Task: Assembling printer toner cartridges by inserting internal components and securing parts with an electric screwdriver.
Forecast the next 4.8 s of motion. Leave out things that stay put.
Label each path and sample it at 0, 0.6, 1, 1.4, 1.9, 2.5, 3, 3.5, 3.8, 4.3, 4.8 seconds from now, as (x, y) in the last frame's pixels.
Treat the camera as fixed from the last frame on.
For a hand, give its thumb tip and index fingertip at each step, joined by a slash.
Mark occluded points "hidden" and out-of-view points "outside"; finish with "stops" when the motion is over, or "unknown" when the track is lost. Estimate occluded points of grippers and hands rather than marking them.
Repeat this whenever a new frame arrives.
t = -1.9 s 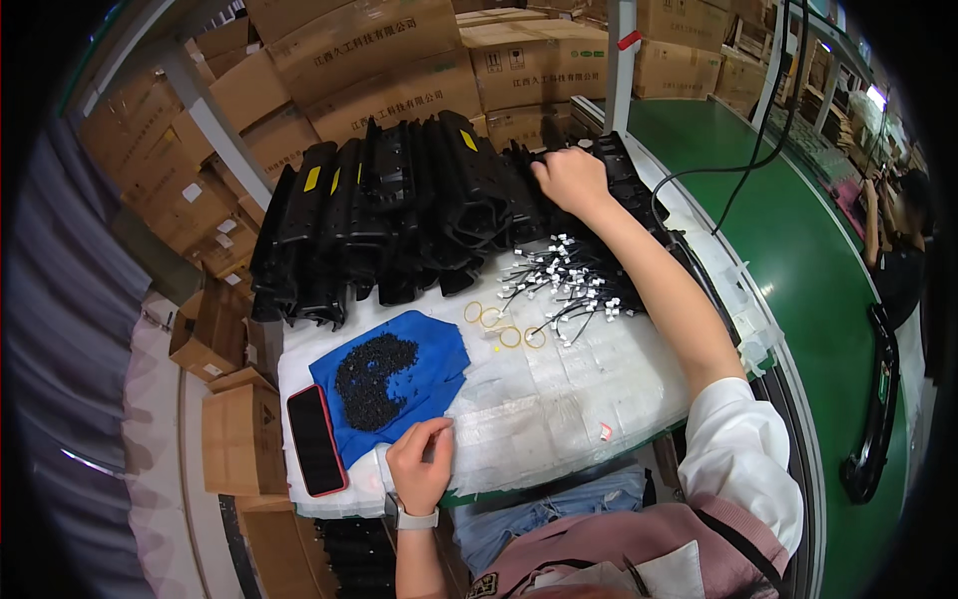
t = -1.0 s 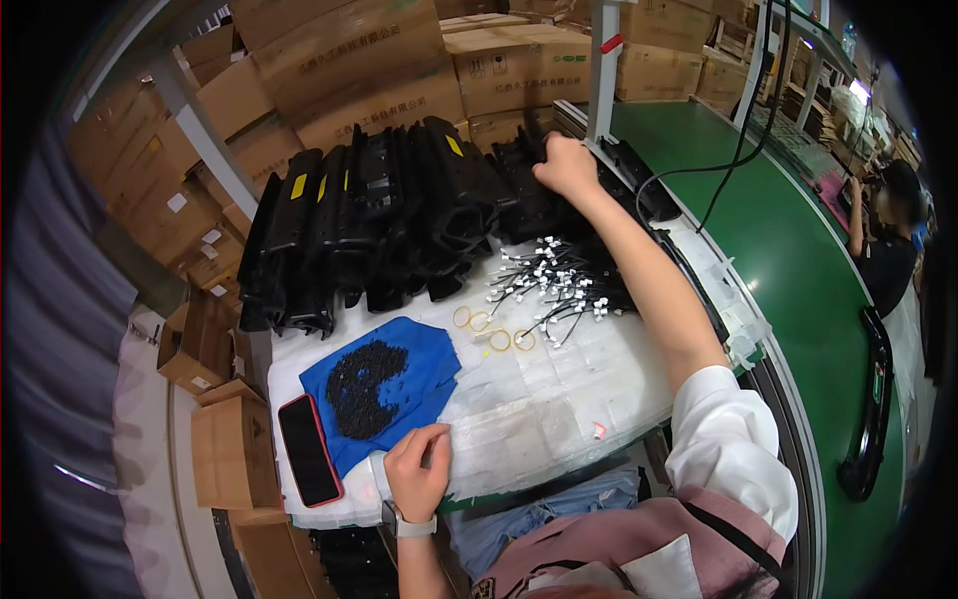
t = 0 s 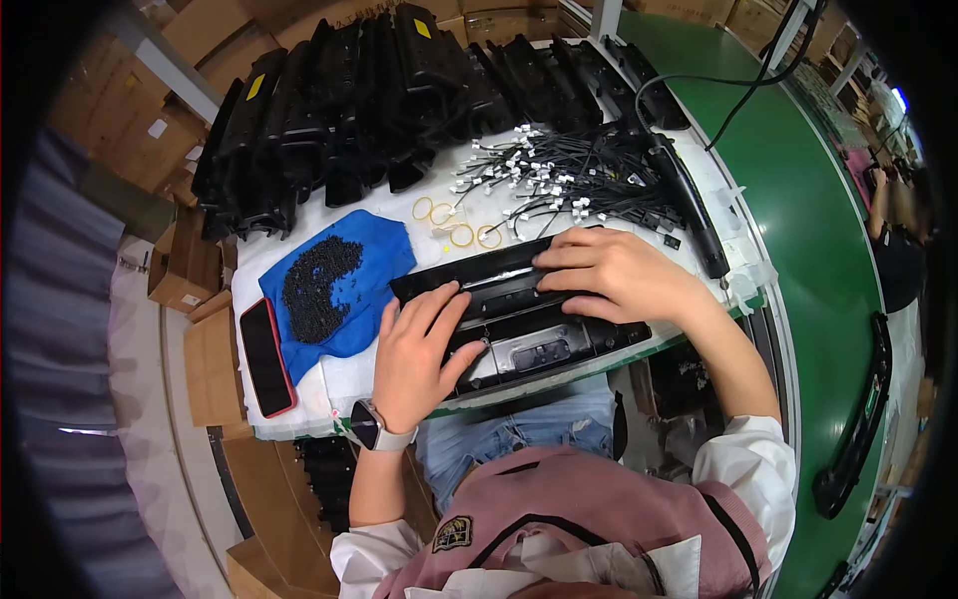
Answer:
black electric screwdriver: (692, 210) (685, 195) (734, 179) (790, 226) (755, 348) (748, 331) (776, 343) (788, 339) (799, 343) (790, 360) (772, 354)
black cable with white connector: hidden hidden hidden hidden hidden hidden hidden hidden hidden (633, 129) (539, 198)
left hand: (479, 349)/(466, 299) (321, 296)/(309, 291) (306, 282)/(303, 283) (307, 280)/(295, 286) (551, 358)/(564, 336) (566, 369)/(576, 351) (589, 360)/(595, 344) (607, 352)/(612, 333) (644, 337)/(651, 300) (622, 117)/(619, 108) (462, 74)/(488, 56)
right hand: (575, 300)/(552, 276) (669, 200)/(688, 186) (718, 172)/(726, 158) (796, 242)/(764, 160) (838, 409)/(844, 284) (816, 376)/(796, 299) (826, 374)/(817, 317) (829, 365)/(818, 312) (838, 366)/(829, 321) (841, 374)/(835, 334) (827, 370)/(818, 319)

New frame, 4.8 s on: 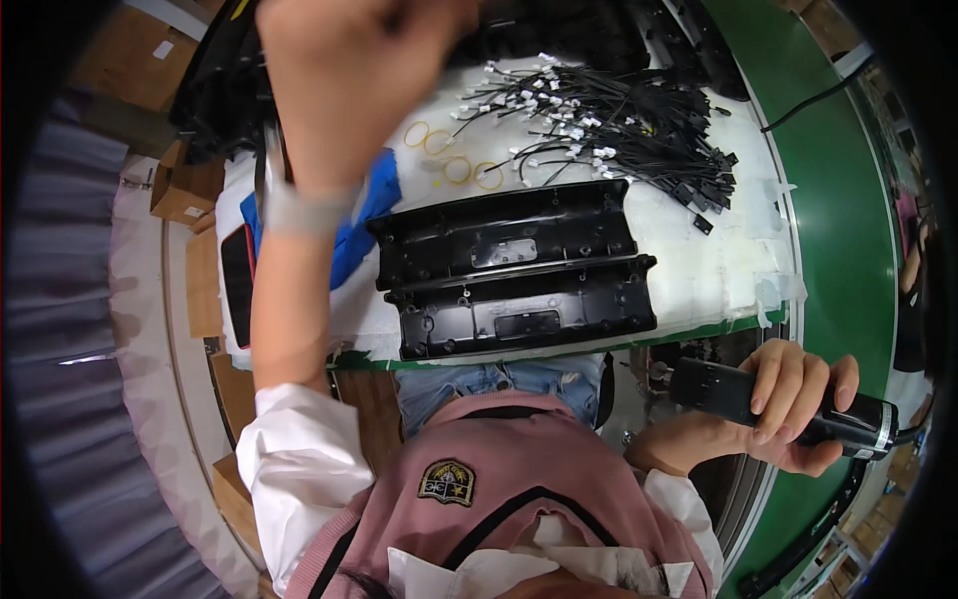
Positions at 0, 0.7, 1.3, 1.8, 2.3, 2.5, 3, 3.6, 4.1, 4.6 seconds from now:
black electric screwdriver: (781, 407) (610, 316) (555, 296) (520, 289) (603, 319) (580, 323) (590, 292) (623, 271) (580, 258) (590, 286)
black cable with white connector: (559, 137) (385, 250) (390, 257) (398, 253) (434, 256) stops
left hand: outside (494, 272)/(497, 261) (490, 279)/(490, 268) (507, 270)/(489, 254) (324, 201)/(313, 198) (319, 196)/(313, 195) (315, 192)/(316, 187) (441, 270)/(445, 251) (448, 289)/(455, 272) (446, 254)/(445, 239)
right hand: (828, 459)/(842, 395) (602, 484)/(659, 336) (536, 410)/(560, 285) (478, 348)/(519, 281) (604, 434)/(640, 285) (563, 432)/(591, 295) (610, 438)/(636, 252) (781, 394)/(768, 232) (742, 342)/(695, 171) (627, 419)/(628, 259)

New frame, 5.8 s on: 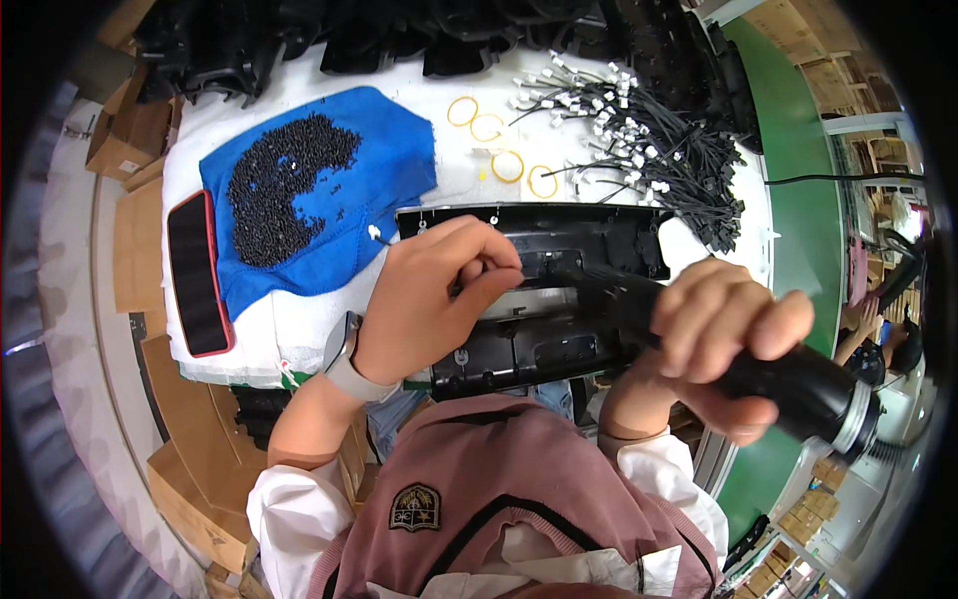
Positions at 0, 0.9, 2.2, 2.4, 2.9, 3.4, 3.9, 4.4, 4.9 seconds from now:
black electric screwdriver: (733, 356) (751, 362) (753, 431) (751, 435) (728, 461) (693, 472) (681, 466) (721, 464) (715, 477)
black cable with white connector: hidden hidden (753, 132) (623, 230) (416, 374) (415, 380) (420, 377) (414, 372) (407, 366)
left hand: (509, 278)/(505, 269) (545, 334)/(546, 317) (784, 110)/(803, 101) (761, 147)/(801, 142) (564, 360)/(569, 351) (544, 364)/(560, 352) (560, 353)/(557, 354) (468, 276)/(478, 264) (326, 205)/(316, 210)
right hand: (740, 446)/(768, 347) (811, 418)/(811, 355) (775, 483)/(789, 430) (771, 492)/(789, 440) (737, 537)/(766, 486) (671, 543)/(697, 499) (643, 534)/(664, 486) (705, 536)/(727, 490) (671, 533)/(701, 488)

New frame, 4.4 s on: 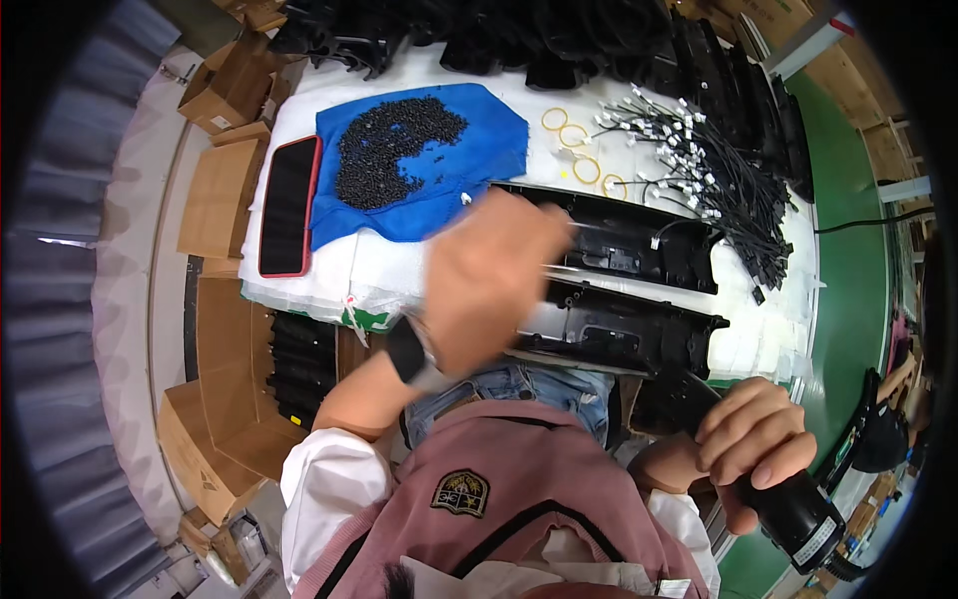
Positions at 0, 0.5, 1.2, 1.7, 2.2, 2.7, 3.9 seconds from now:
black electric screwdriver: (748, 464) (743, 472) (748, 447) (717, 467) (691, 462) (679, 459) (820, 287)
black plastic cartridge housing: (606, 328) (606, 328) (606, 328) (606, 328) (606, 328) (606, 328) (616, 252)
black cable with white connector: (468, 340) (465, 329) (465, 329) (465, 329) (465, 329) (465, 329) (571, 270)
left hand: (541, 244)/(551, 233) (428, 170)/(419, 172) (577, 374)/(588, 370) (568, 370)/(584, 340) (570, 360)/(574, 350) (564, 365)/(572, 357) (581, 289)/(583, 276)
right hand: (725, 537)/(754, 478) (692, 523)/(730, 463) (786, 540)/(815, 475) (695, 550)/(726, 494) (645, 524)/(667, 476) (638, 525)/(666, 472) (740, 198)/(742, 192)

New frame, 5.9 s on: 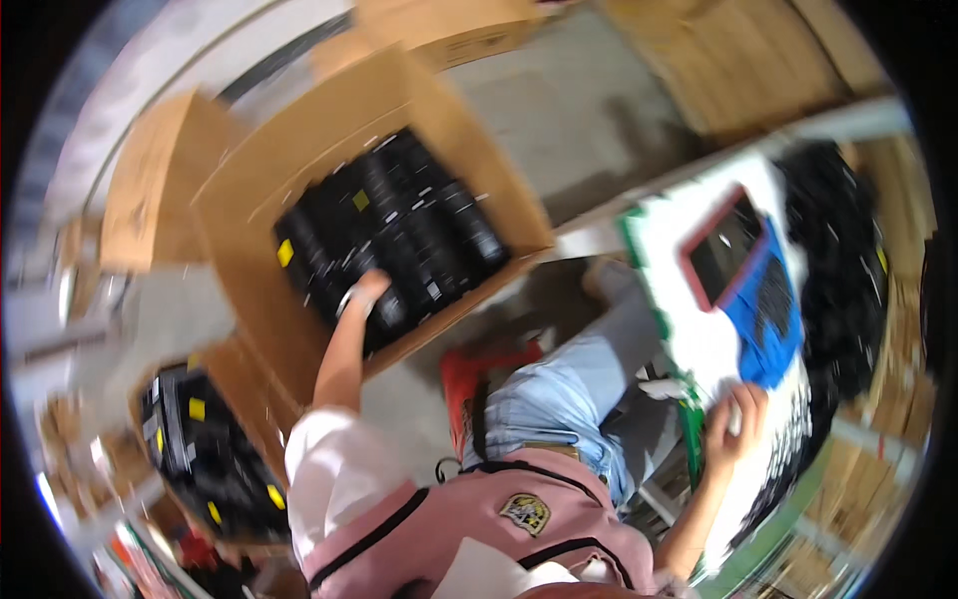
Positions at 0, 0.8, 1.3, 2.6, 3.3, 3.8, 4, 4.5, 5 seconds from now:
black electric screwdriver: (775, 531) (775, 531) (775, 531) (775, 531) (770, 527) (773, 533) (783, 584) (765, 590) (748, 596)
black plastic cartridge housing: hidden (837, 435) (810, 416) (758, 454) (766, 470) stops
black plastic cartridge housing: hidden (841, 409) (818, 388) (730, 487) stops
left hand: (387, 281)/(385, 282) (728, 392)/(740, 388) (733, 400)/(742, 400) (697, 485)/(721, 472) (772, 304)/(771, 299) (790, 391)/(782, 389) (763, 488)/(763, 485) (739, 521)/(743, 521) (764, 506)/(775, 504)
right hand: (730, 398)/(735, 388) (820, 426)/(831, 426) (823, 397)/(824, 402) (759, 455)/(760, 448) (770, 522)/(773, 518) (776, 525)/(786, 528) (785, 595)/(812, 574) outside/(782, 598) outside

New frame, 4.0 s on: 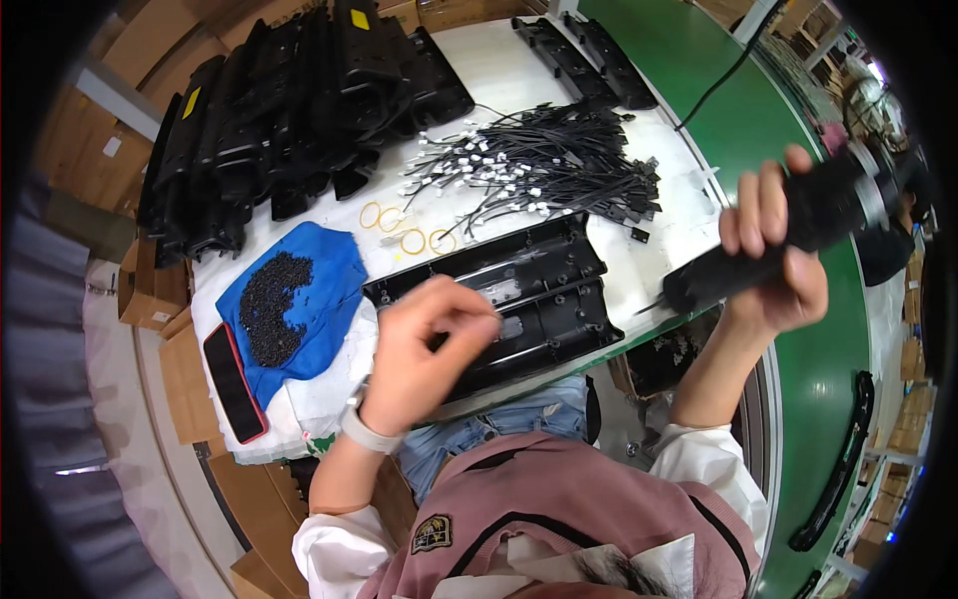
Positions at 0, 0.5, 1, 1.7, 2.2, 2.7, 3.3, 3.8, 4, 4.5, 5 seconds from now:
black electric screwdriver: (778, 232) (749, 317) (755, 328) (759, 347) (741, 338) (739, 359) (682, 334) (616, 316) (606, 314) (593, 313) (544, 326)
black cable with white connector: hidden hidden hidden (467, 119) (481, 94) (483, 111) (380, 333) (380, 340) (383, 344) hidden hidden
left hand: (488, 321)/(488, 315) (553, 354)/(560, 343) (584, 251)/(595, 218) (490, 15)/(486, 8) (489, 102)/(495, 78) (476, 76)/(483, 60) (504, 299)/(500, 290) stops
right hand: (803, 256)/(791, 131) (818, 337)/(805, 269) (823, 335)/(810, 286) (813, 359)/(809, 310) (792, 359)/(785, 302) (786, 395)/(787, 329) (719, 427)/(735, 318) (619, 404)/(605, 304) (609, 398)/(594, 294) (578, 393)/(582, 295) (513, 358)/(543, 295)

